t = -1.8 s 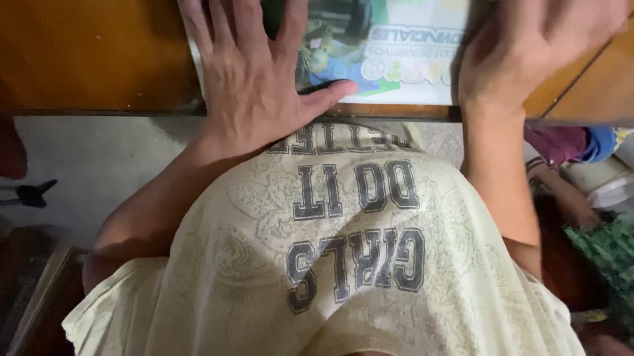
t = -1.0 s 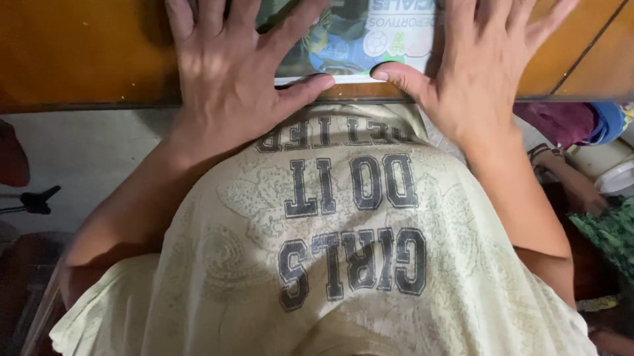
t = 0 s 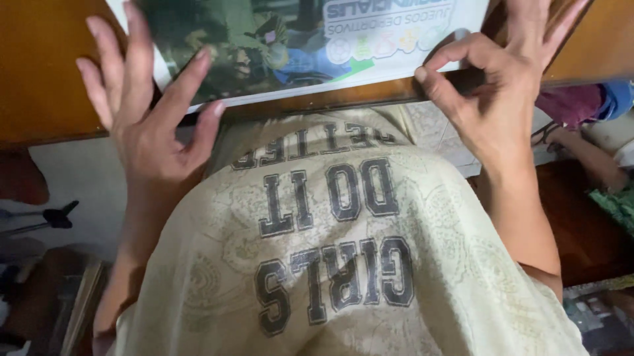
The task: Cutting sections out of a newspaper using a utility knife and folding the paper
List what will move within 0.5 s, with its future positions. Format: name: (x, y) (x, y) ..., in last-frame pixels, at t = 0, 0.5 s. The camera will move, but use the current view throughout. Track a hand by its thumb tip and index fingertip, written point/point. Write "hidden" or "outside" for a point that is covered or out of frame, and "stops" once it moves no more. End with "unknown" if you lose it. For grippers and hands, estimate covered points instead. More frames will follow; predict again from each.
newspaper with colorful advertisement: (302, 25) outside
left hand: (224, 100)/(214, 55) (188, 103)/(195, 73)
right hand: (415, 61)/(432, 57) (467, 54)/(483, 57)

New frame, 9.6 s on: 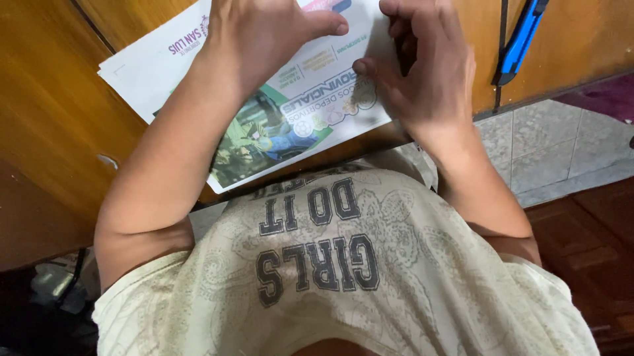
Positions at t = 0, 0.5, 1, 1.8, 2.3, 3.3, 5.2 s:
newspaper with colorful advertisement: (266, 81) (289, 86) (264, 81) (270, 88) (264, 90) (266, 89) (281, 88)
right hand: (360, 66)/(387, 10) (363, 69)/(401, 33) (380, 62)/outside (395, 76)/(384, 25) (398, 75)/(383, 28) (397, 75)/(385, 33) (286, 111)/(300, 45)

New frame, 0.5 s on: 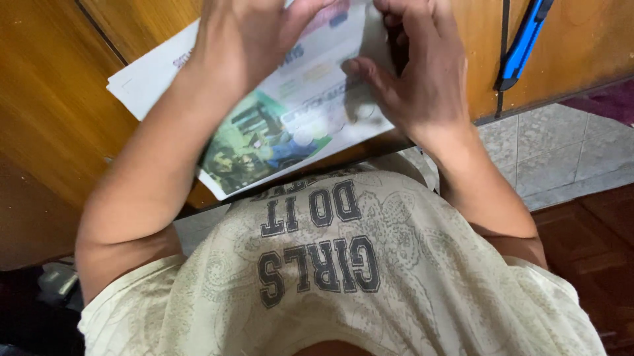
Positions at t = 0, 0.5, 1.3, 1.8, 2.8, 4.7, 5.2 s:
newspaper with colorful advertisement: (269, 84) (246, 83) (252, 90) (246, 92) (248, 90) (271, 86) (274, 88)
right hand: (345, 54)/(379, 8) (366, 44)/outside (384, 56)/(362, 2) (386, 54)/(362, 5) (387, 54)/(365, 10) (278, 108)/(284, 38) unknown

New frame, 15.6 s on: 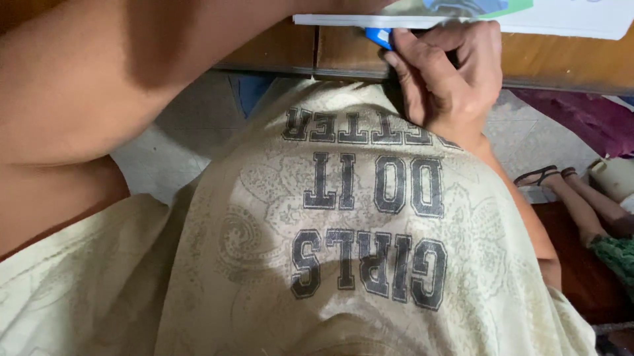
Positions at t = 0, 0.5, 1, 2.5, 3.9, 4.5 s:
blue utility knife: (384, 39) (347, 41) (596, 5) outside stops
right hand: (393, 45)/(404, 31) (353, 45)/(370, 46) (584, 1)/outside outside outside outside

